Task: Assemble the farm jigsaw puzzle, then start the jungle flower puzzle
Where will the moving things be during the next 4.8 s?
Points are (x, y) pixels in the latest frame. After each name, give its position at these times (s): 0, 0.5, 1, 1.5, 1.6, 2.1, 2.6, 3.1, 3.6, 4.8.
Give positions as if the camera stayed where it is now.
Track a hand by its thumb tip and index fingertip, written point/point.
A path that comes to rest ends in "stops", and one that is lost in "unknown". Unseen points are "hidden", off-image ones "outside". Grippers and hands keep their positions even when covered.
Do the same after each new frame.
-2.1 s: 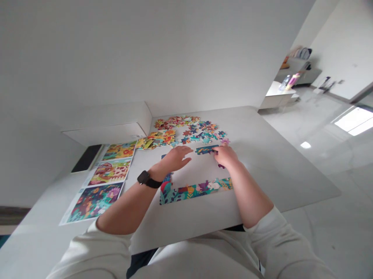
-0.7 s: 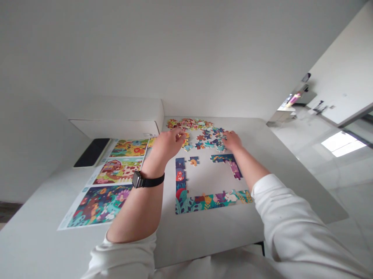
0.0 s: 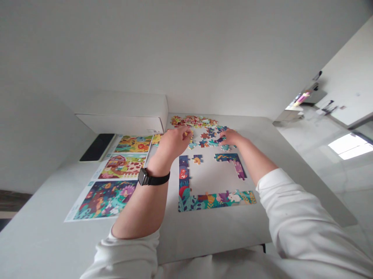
dark navy puzzle piece: (222, 139) (220, 135) (209, 146) (203, 152) (202, 151) (197, 150) (195, 151) (195, 152) (187, 157) (193, 158)
left hand: (190, 135)/(190, 136) (193, 135)/(193, 135) (198, 144)/(197, 146) (198, 148)/(196, 148) (197, 147)/(195, 149) (192, 143)/(191, 148) (189, 145)/(189, 150) (193, 157)/(194, 149) (182, 159)/(189, 154) (191, 162)/(195, 158)
right hand: (220, 145)/(219, 139) (221, 134)/(220, 131) (209, 142)/(209, 140) (203, 145)/(203, 145) (204, 144)/(203, 145) (200, 158)/(195, 144) (199, 154)/(193, 149) (200, 156)/(195, 147) (198, 162)/(195, 159) (207, 159)/(201, 157)

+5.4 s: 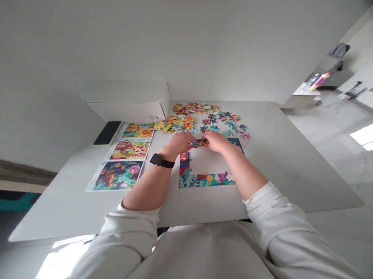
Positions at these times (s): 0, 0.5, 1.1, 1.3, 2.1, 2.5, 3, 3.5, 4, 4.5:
left hand: (192, 145)/(196, 143) (189, 144)/(195, 141) (189, 145)/(194, 141) (189, 146)/(193, 140) (188, 140)/(183, 140) (190, 144)/(184, 140) (184, 138)/(183, 140) (187, 126)/(181, 136) (188, 129)/(181, 138) (186, 127)/(178, 136)
right hand: (208, 143)/(202, 142) (206, 144)/(200, 142) (205, 144)/(199, 143) (205, 144)/(199, 143) (201, 146)/(195, 146) (200, 149)/(194, 145) (199, 153)/(195, 148) (222, 133)/(220, 127) (233, 133)/(233, 134) (226, 118)/(226, 115)

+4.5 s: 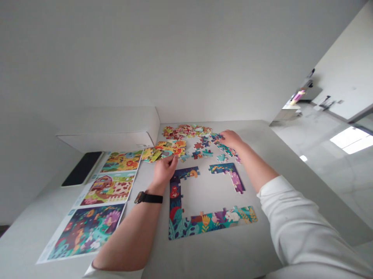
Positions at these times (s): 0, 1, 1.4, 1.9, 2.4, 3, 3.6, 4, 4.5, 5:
teal and purple puzzle piece: (220, 137) (218, 140) (226, 150) (225, 178) (219, 184) (226, 190) (249, 199) (245, 195) (244, 193) (242, 190)
left hand: (177, 156)/(169, 167) (177, 156)/(174, 167) (181, 157)/(177, 168) (224, 186)/(213, 180) (215, 184)/(209, 184) (221, 189)/(217, 185) (240, 223)/(248, 215) (242, 223)/(250, 216) (241, 218)/(248, 212) (242, 216)/(247, 210)
right hand: (219, 140)/(219, 137) (217, 141)/(218, 136) (226, 154)/(230, 151) (229, 187)/(230, 181) (227, 186)/(224, 181) (229, 192)/(229, 185) (252, 199)/(250, 190) (247, 197)/(245, 190) (245, 195)/(243, 189) (244, 192)/(242, 187)

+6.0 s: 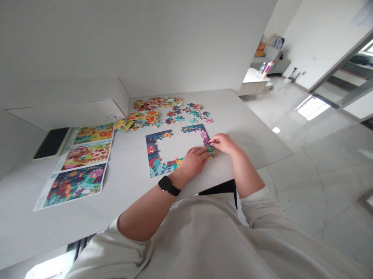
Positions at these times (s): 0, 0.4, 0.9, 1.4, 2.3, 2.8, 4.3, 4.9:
left hand: (206, 159)/(211, 155) (205, 160)/(211, 155) (206, 160)/(211, 155) (174, 143)/(175, 133) (160, 147)/(163, 139) (162, 151)/(162, 140) (144, 134)/(149, 137) (145, 134)/(148, 143)
right hand: (210, 144)/(209, 144) (210, 145)/(208, 144) (210, 145)/(208, 146) (210, 145)/(209, 147) (189, 135)/(184, 133) (190, 135)/(184, 133) (209, 120)/(205, 118) (212, 109)/(211, 106)

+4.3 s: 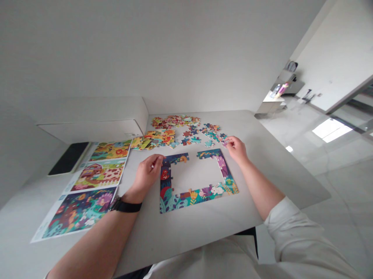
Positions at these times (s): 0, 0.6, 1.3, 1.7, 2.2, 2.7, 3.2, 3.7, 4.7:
orange patterned puzzle piece: hidden hidden hidden (214, 131) (223, 131) (223, 131) (222, 132) (224, 132) (231, 134)
teal-blue edge puzzle piece: hidden hidden hidden hidden hidden hidden hidden (221, 124) (188, 157)
left hand: (162, 158)/(165, 159) (162, 157)/(163, 166) (161, 157)/(163, 166) (163, 158)/(164, 166) (164, 158)/(164, 167) (165, 159)/(164, 167) (166, 159)/(165, 168) (166, 159)/(166, 168) (189, 156)/(184, 158)
right hand: (228, 144)/(224, 141) (232, 132)/(231, 129) (218, 132)/(216, 129) (211, 134)/(209, 128) (222, 131)/(221, 129) (222, 133)/(218, 128) (221, 135)/(220, 132) (223, 125)/(223, 125) (189, 159)/(191, 148)

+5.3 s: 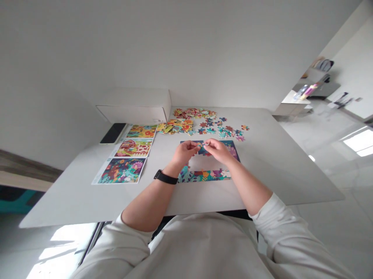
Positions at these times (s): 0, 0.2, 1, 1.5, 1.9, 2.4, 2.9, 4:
teal-blue edge puzzle piece: (202, 145) (201, 146) (196, 142) (201, 147) (215, 132) (206, 142) stops
left hand: (204, 147)/(197, 148) (197, 140)/(195, 143) (193, 139)/(190, 142) (199, 144)/(197, 145) (186, 130)/(185, 128) (198, 146)/(200, 142) (198, 147)/(204, 144) (197, 146)/(204, 146)
right hand: (202, 148)/(204, 147) (204, 145)/(207, 146) (212, 143)/(212, 136) (207, 152)/(202, 147) (220, 136)/(216, 131) (212, 146)/(208, 144) (211, 146)/(206, 145) (215, 147)/(210, 143)

